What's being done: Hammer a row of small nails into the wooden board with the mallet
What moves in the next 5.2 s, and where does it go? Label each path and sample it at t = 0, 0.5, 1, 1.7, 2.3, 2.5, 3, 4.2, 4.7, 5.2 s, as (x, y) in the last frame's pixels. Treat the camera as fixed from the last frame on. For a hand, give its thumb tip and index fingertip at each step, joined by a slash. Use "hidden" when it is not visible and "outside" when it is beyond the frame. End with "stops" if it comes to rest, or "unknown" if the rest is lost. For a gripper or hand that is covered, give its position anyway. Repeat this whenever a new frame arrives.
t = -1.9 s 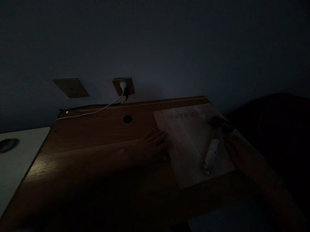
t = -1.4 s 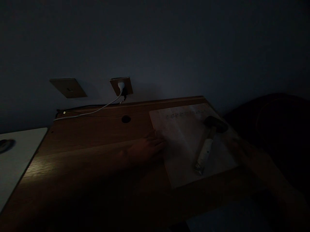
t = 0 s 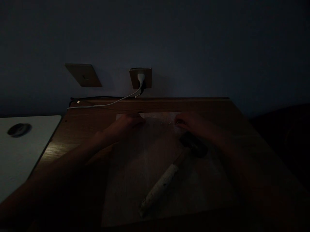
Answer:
mallet with black head and pale handle: (177, 164) (177, 164) (177, 164) (177, 164) (177, 164) (177, 164) (177, 164) (174, 162) (109, 159) (120, 160)
square wooden board: (165, 162) (165, 162) (165, 162) (165, 162) (165, 162) (165, 162) (165, 162) (161, 159) (110, 154) (117, 155)
left hand: (140, 124)/(145, 125) (145, 120)/(142, 123) (145, 125)/(149, 124) (145, 115)/(144, 119) (145, 117)/(147, 123) (144, 118)/(146, 125) (149, 118)/(156, 126) (106, 171)/(115, 153) (53, 166)/(60, 155) (67, 170)/(75, 155)
right hand: (177, 124)/(175, 126) (170, 123)/(169, 125) (164, 122)/(159, 124) (157, 122)/(152, 124) (156, 123)/(151, 127) (157, 122)/(151, 126) (150, 133)/(142, 135) (206, 161)/(205, 154) (164, 169)/(159, 157) (165, 168)/(162, 156)

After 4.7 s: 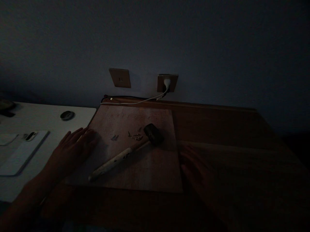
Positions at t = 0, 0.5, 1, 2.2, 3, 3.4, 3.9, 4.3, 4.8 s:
mallet with black head and pale handle: (133, 148) (140, 151) (196, 163) (231, 160) (247, 153) (240, 149) (229, 152) (231, 153) (232, 153)
square wooden board: (132, 145) (137, 147) (181, 158) stops
left hand: (91, 145)/(94, 139) (100, 151)/(105, 140) (150, 154)/(160, 148) (200, 124)/(206, 125) (203, 126)/(211, 123) (202, 128)/(210, 120) stops
right hand: (183, 166)/(178, 154) (183, 165)/(180, 155) (224, 170)/(223, 161) (225, 152)/(231, 145) (238, 140)/(232, 140) (235, 145)/(237, 132) (224, 148)/(225, 136) (226, 149)/(223, 140) (226, 148)/(225, 138)

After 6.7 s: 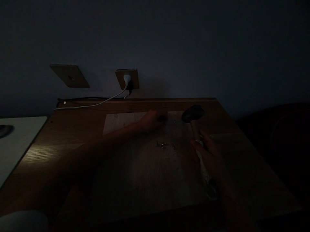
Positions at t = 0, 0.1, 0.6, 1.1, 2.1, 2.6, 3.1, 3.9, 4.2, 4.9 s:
mallet with black head and pale handle: (199, 143) (198, 143) (186, 144) (185, 144) (194, 143) (187, 145) (182, 140) (178, 145) stops
left hand: (163, 122)/(165, 121) (164, 122)/(166, 122) (162, 123)/(170, 113) (162, 123)/(169, 113) (154, 119)/(158, 120) (158, 122)/(161, 122) (158, 124)/(161, 116) (150, 128)/(152, 121) (148, 136)/(149, 137) (149, 123)/(153, 123)
right hand: (190, 138)/(191, 132) (189, 138)/(190, 131) (177, 142)/(178, 130) (176, 141)/(176, 131) (185, 138)/(185, 132) (179, 141)/(178, 133) (174, 137)/(174, 127) (170, 144)/(171, 131) stops

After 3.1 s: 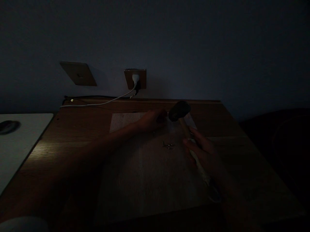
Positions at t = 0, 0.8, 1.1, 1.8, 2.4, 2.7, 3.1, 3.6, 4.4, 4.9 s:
mallet with black head and pale handle: (191, 141) (186, 146) (188, 145) (188, 145) (181, 144) (177, 144) (177, 145) (192, 140) (187, 143) (182, 144)
small metal nail: (167, 117) hidden hidden hidden hidden hidden hidden (170, 123) stops
left hand: (164, 125)/(167, 117) (156, 128)/(158, 121) (155, 136)/(157, 137) (156, 123)/(159, 123) (156, 124)/(161, 115) (157, 125)/(162, 113) (156, 125)/(160, 113) (167, 149)/(173, 149) (147, 124)/(149, 123) (148, 124)/(150, 124)
right hand: (183, 138)/(181, 128) (178, 144)/(178, 132) (180, 143)/(179, 132) (179, 144)/(179, 132) (172, 143)/(171, 130) (169, 143)/(169, 131) (169, 144)/(169, 132) (184, 137)/(183, 128) (179, 140)/(180, 129) (173, 142)/(174, 131)

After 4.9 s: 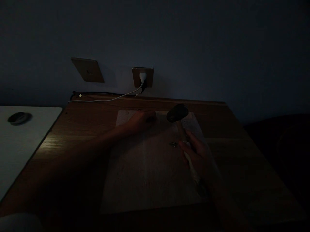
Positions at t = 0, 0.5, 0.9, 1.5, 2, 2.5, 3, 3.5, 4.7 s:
mallet with black head and pale handle: (186, 142) (174, 143) (173, 144) (196, 137) (197, 138) (193, 138) (190, 138) (186, 139) (167, 144)
left hand: (152, 123)/(154, 122) (153, 123)/(157, 113) (153, 123)/(157, 113) (162, 134)/(166, 128) (176, 149)/(173, 149) (157, 127)/(161, 127) (145, 121)/(148, 120) (145, 122)/(149, 121) (147, 122)/(151, 113)
right hand: (178, 141)/(178, 130) (165, 142)/(166, 129) (165, 143)/(164, 130) (187, 132)/(186, 125) (190, 132)/(189, 129) (186, 133)/(185, 129) (182, 135)/(181, 129) (178, 136)/(178, 126) (158, 143)/(158, 129)

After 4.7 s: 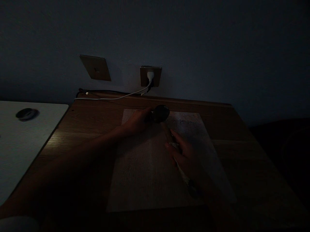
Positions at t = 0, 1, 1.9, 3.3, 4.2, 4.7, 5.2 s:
mallet with black head and pale handle: (173, 144) (205, 138) (188, 140) (163, 145) (190, 137) (180, 141) (172, 143)
small metal nail: (167, 143) (167, 143) (167, 143) hidden hidden (142, 118) (142, 118)
left hand: (153, 122)/(157, 113) (172, 137)/(176, 137) (147, 120)/(151, 120) (146, 121)/(150, 109) (169, 152)/(166, 153) (139, 121)/(142, 120) (139, 121)/(143, 120)
right hand: (165, 143)/(164, 129) (198, 133)/(196, 135) (181, 137)/(177, 128) (155, 144)/(154, 130) (181, 134)/(180, 126) (172, 138)/(171, 126) (164, 142)/(165, 128)

